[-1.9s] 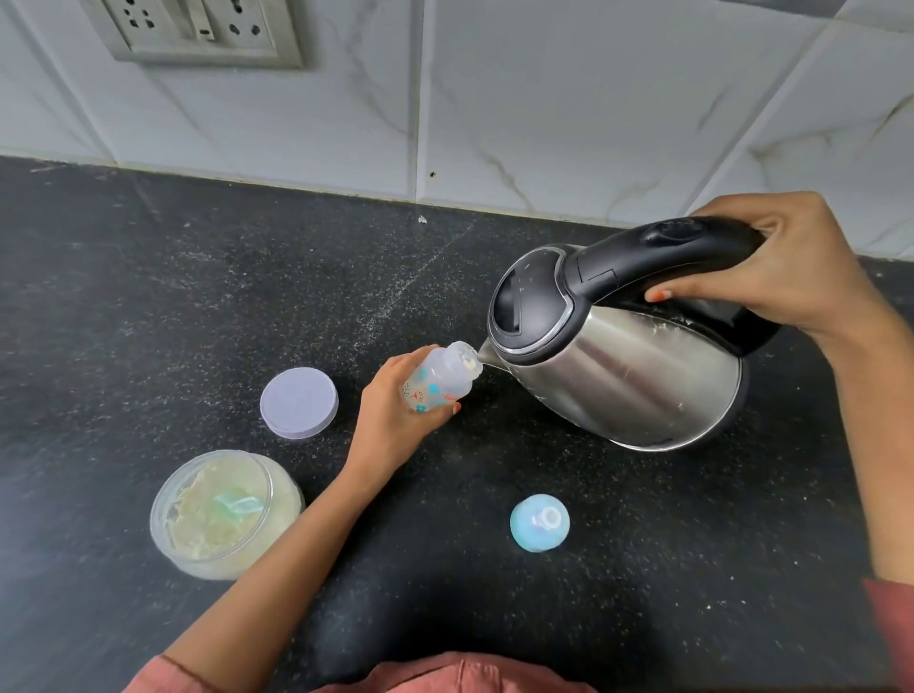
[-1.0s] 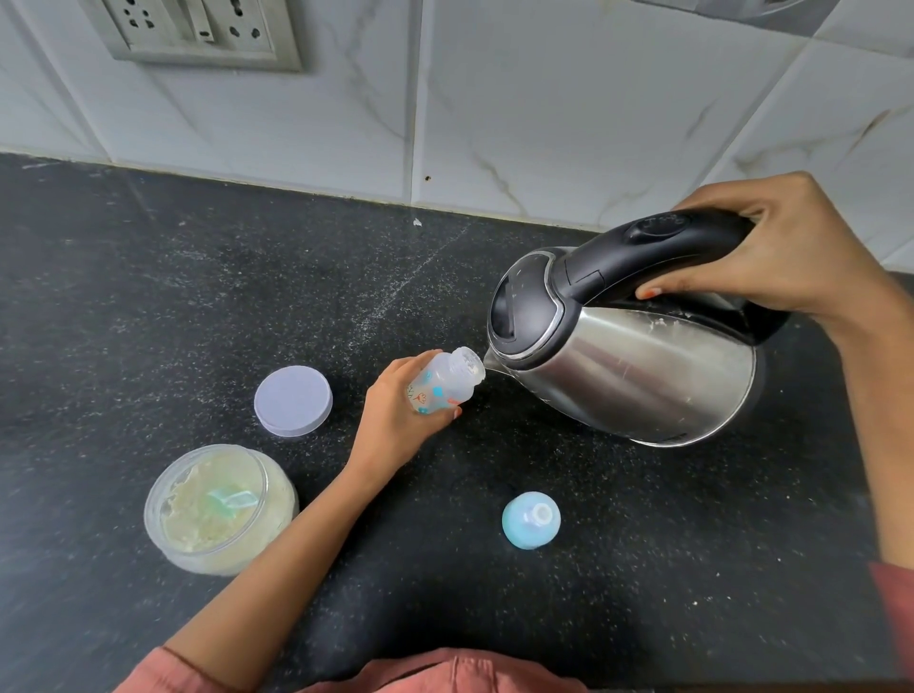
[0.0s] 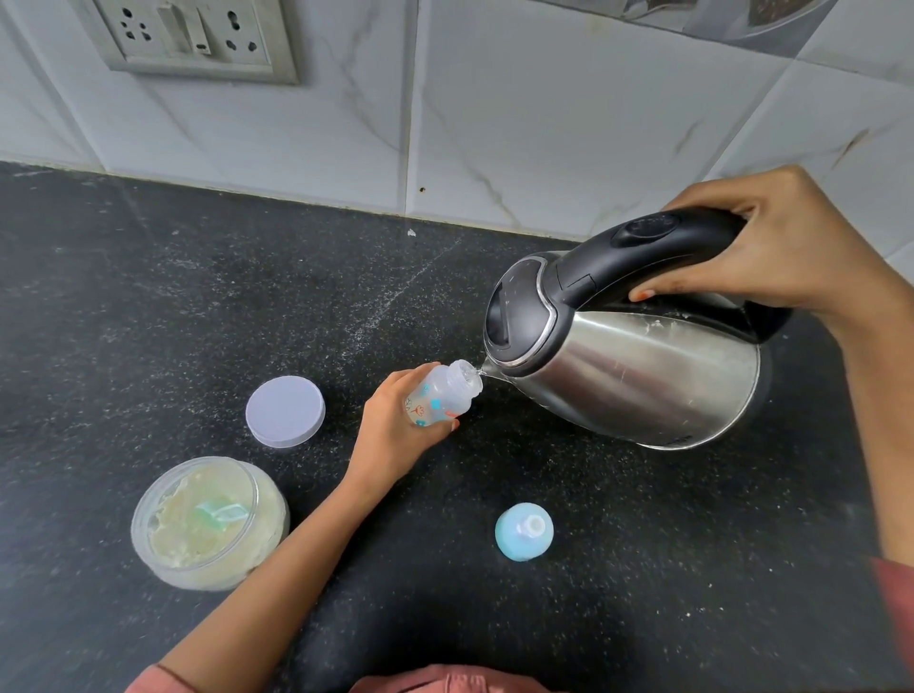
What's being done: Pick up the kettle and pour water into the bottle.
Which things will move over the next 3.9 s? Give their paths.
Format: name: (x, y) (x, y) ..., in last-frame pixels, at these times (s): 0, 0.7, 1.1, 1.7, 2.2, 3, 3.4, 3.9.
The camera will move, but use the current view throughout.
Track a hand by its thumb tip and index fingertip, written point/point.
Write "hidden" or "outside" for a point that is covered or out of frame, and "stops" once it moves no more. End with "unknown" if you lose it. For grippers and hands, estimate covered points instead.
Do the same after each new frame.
steel electric kettle with black handle: (636, 349) (641, 346) (645, 346) (649, 344) (652, 341) (654, 338) (660, 335) (662, 333)
left hand: (454, 422)/(438, 360) (457, 425)/(442, 367) (460, 428)/(447, 371) stops
right hand: (632, 300)/(644, 238) (646, 291)/(645, 236) (648, 292)/(644, 236) (650, 287)/(643, 230) (643, 285)/(642, 228) (642, 281)/(640, 222) (649, 276)/(647, 216) (650, 270)/(648, 212)

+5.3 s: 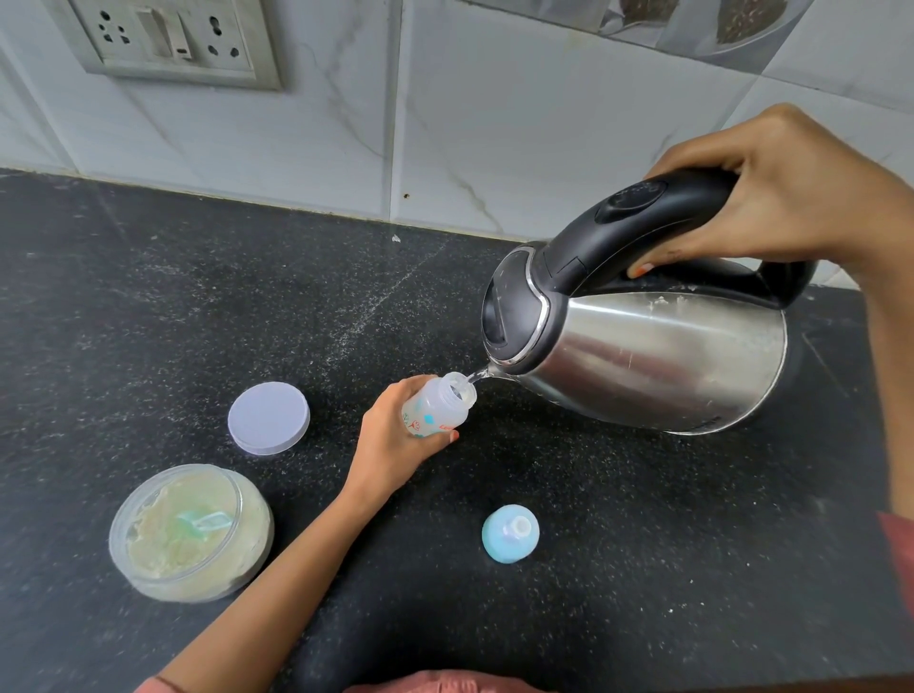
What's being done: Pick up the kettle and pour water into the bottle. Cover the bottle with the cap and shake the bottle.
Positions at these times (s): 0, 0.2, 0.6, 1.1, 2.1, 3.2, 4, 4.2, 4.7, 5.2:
steel electric kettle with black handle: (644, 332) (645, 331) (648, 333) (640, 348) (646, 383) (646, 371) stops
clear patterned baby bottle: (436, 406) (436, 406) (438, 407) (439, 403) (459, 405) (472, 407) (433, 491) (416, 521) (402, 548) (395, 555)
blue bottle cap with clear dome: (510, 533) (510, 533) (510, 533) (510, 533) (510, 533) (510, 533) (510, 533) (510, 533) (505, 531) (433, 520)
left hand: (454, 436)/(437, 380) (455, 436)/(438, 379) (456, 437)/(440, 379) (459, 434)/(442, 378) (482, 431)/(464, 376) (494, 433)/(479, 378) (464, 523)/(441, 456) (446, 558)/(424, 484) (431, 587)/(412, 511) (427, 592)/(412, 511)
right hand: (628, 276)/(622, 220) (634, 268)/(622, 215) (633, 270)/(627, 214) (642, 288)/(647, 232) (735, 352)/(786, 336) (744, 365)/(768, 339) (691, 450)/(725, 421) (575, 493)/(581, 461) (487, 545)/(502, 485) (401, 554)/(431, 464)

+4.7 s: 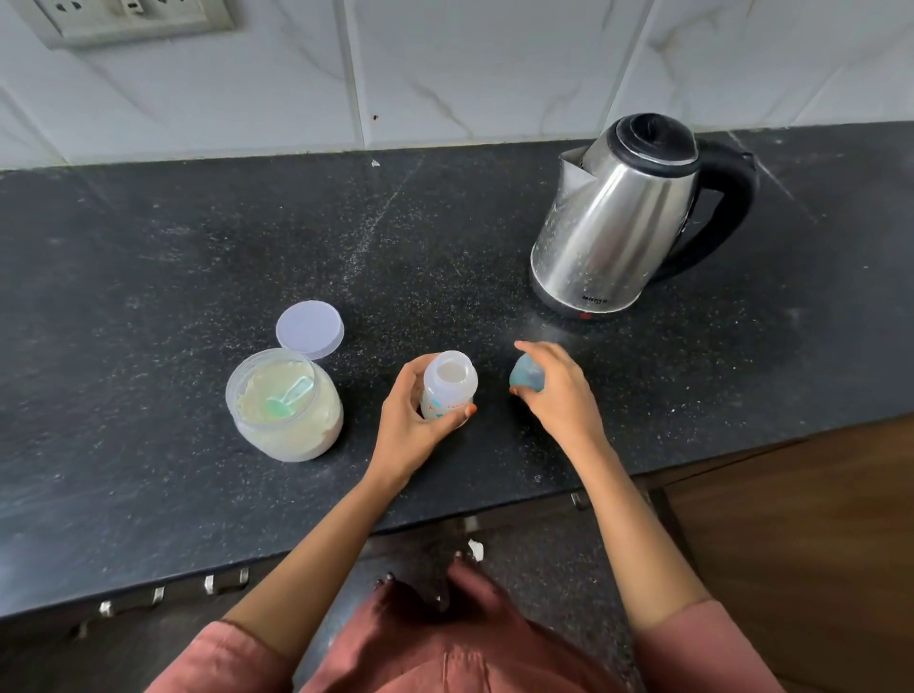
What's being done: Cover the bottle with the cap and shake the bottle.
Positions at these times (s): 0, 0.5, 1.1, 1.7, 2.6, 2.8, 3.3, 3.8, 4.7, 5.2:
blue bottle cap with clear dome: (527, 374) (467, 345) (448, 361) (450, 362) (450, 364) (449, 363) (451, 364) (451, 365) (451, 365) (469, 344)
left hand: (476, 410)/(448, 362) (474, 415)/(449, 363) (471, 414)/(449, 366) (469, 414)/(446, 365) (471, 413)/(445, 367) (470, 414)/(445, 367) (471, 415)/(446, 367) (472, 414)/(446, 370) (462, 416)/(444, 369) (427, 399)/(409, 354)
right hand: (514, 388)/(517, 340) (448, 373)/(456, 306) (417, 382)/(449, 328) (440, 401)/(453, 338) (452, 409)/(445, 332) (446, 403)/(449, 340) (447, 400)/(444, 337) (445, 403)/(439, 335) (428, 409)/(444, 350) (438, 400)/(466, 351)

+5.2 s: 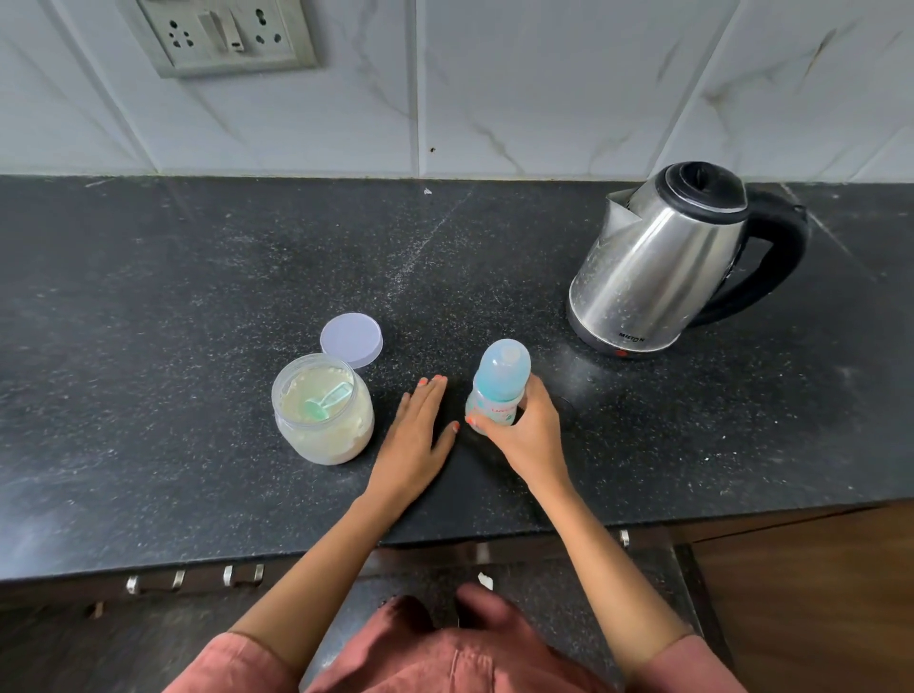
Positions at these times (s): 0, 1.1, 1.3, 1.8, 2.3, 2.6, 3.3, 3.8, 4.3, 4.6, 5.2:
clear patterned baby bottle: (491, 409) (526, 421) (568, 381) (522, 415) (546, 401) (515, 432) (513, 424) (521, 410) (546, 376) (533, 390) (501, 424)
blue bottle cap with clear dome: (503, 369) (578, 361) (637, 359) (577, 357) (607, 345) (548, 360) (552, 350) (570, 344) (617, 335) (593, 333) (536, 349)
right hand: (467, 420)/(499, 374) (532, 392)/(538, 377) (583, 358)/(581, 353) (528, 384)/(531, 374) (554, 371)/(559, 358) (502, 412)/(516, 389) (505, 398)/(517, 380) (519, 382)/(530, 369) (550, 352)/(558, 342) (538, 360)/(546, 349) (494, 394)/(505, 382)

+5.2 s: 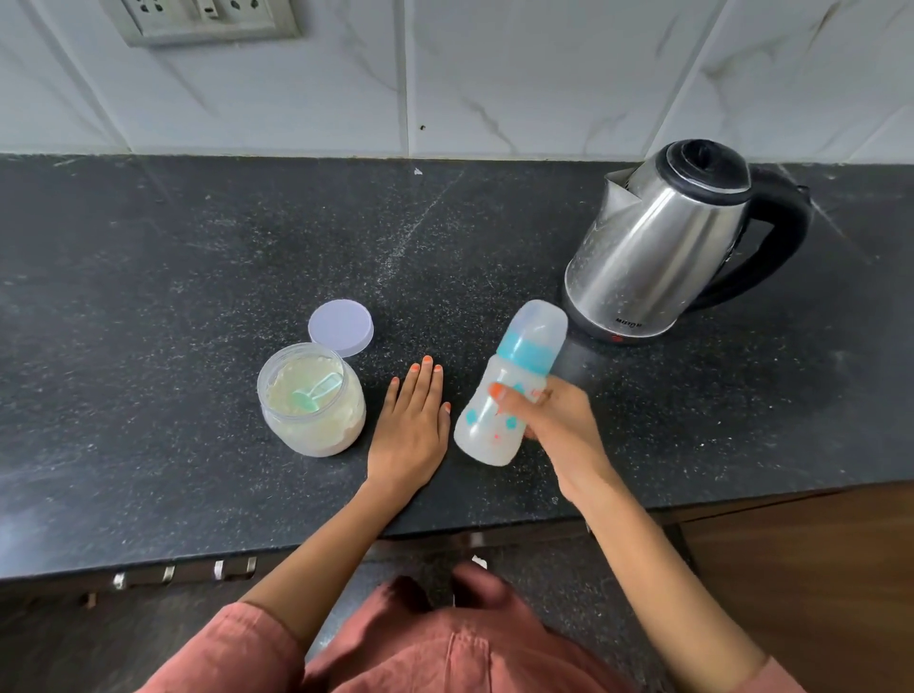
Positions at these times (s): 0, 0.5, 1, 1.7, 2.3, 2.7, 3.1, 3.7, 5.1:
clear patterned baby bottle: (497, 414) (511, 389) (532, 363) (534, 368) (496, 409) (506, 392) (500, 387) (504, 380) (551, 348)
blue bottle cap with clear dome: (533, 337) (561, 319) (594, 305) (592, 307) (524, 326) (534, 310) (533, 306) (562, 315) (627, 316)
right hand: (490, 384)/(501, 372) (510, 361)/(523, 345) (520, 341)/(540, 324) (530, 341)/(545, 329) (488, 381)/(497, 363) (498, 364)/(509, 346) (495, 357)/(502, 339) (503, 356)/(513, 336) (562, 327)/(564, 312)

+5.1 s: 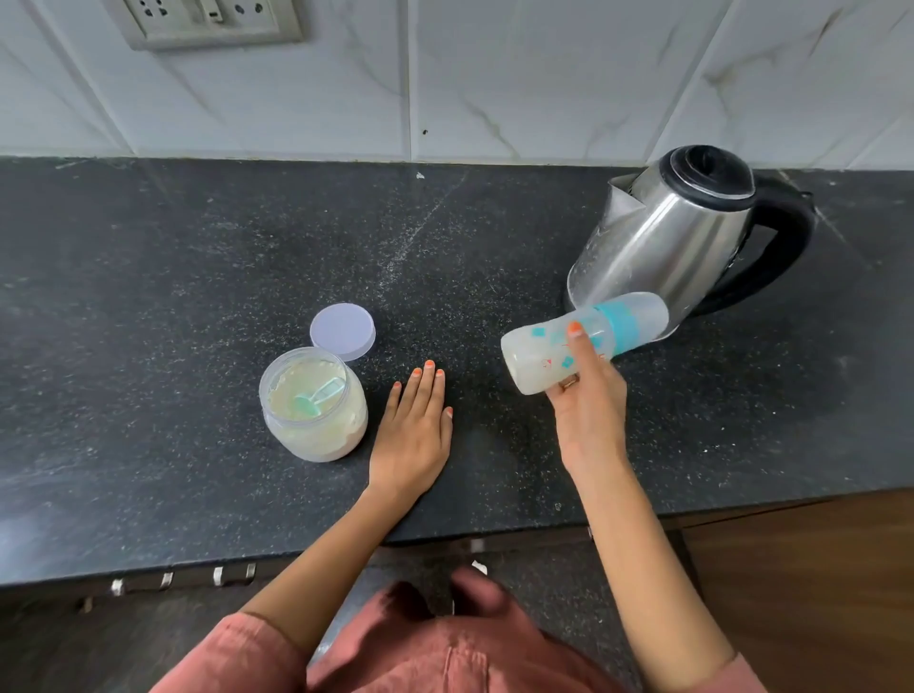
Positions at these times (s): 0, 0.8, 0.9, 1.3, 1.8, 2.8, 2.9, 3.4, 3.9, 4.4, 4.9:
clear patterned baby bottle: (554, 353) (545, 360) (504, 400) (496, 408) (493, 414) (539, 364) (501, 398) (494, 418) (516, 381) (548, 356) (507, 392)
blue bottle cap with clear dome: (631, 321) (621, 324) (563, 331) (547, 337) (536, 340) (616, 328) (560, 333) (533, 341) (579, 320) (626, 319) (564, 325)
right hand: (565, 332)/(568, 317) (553, 339)/(561, 321) (504, 373)/(514, 352) (493, 383)/(503, 362) (490, 389)/(501, 367) (543, 342)/(556, 323) (498, 372)/(511, 350) (487, 393)/(497, 370) (523, 353)/(531, 333) (551, 338)/(565, 320) (507, 366)/(518, 343)

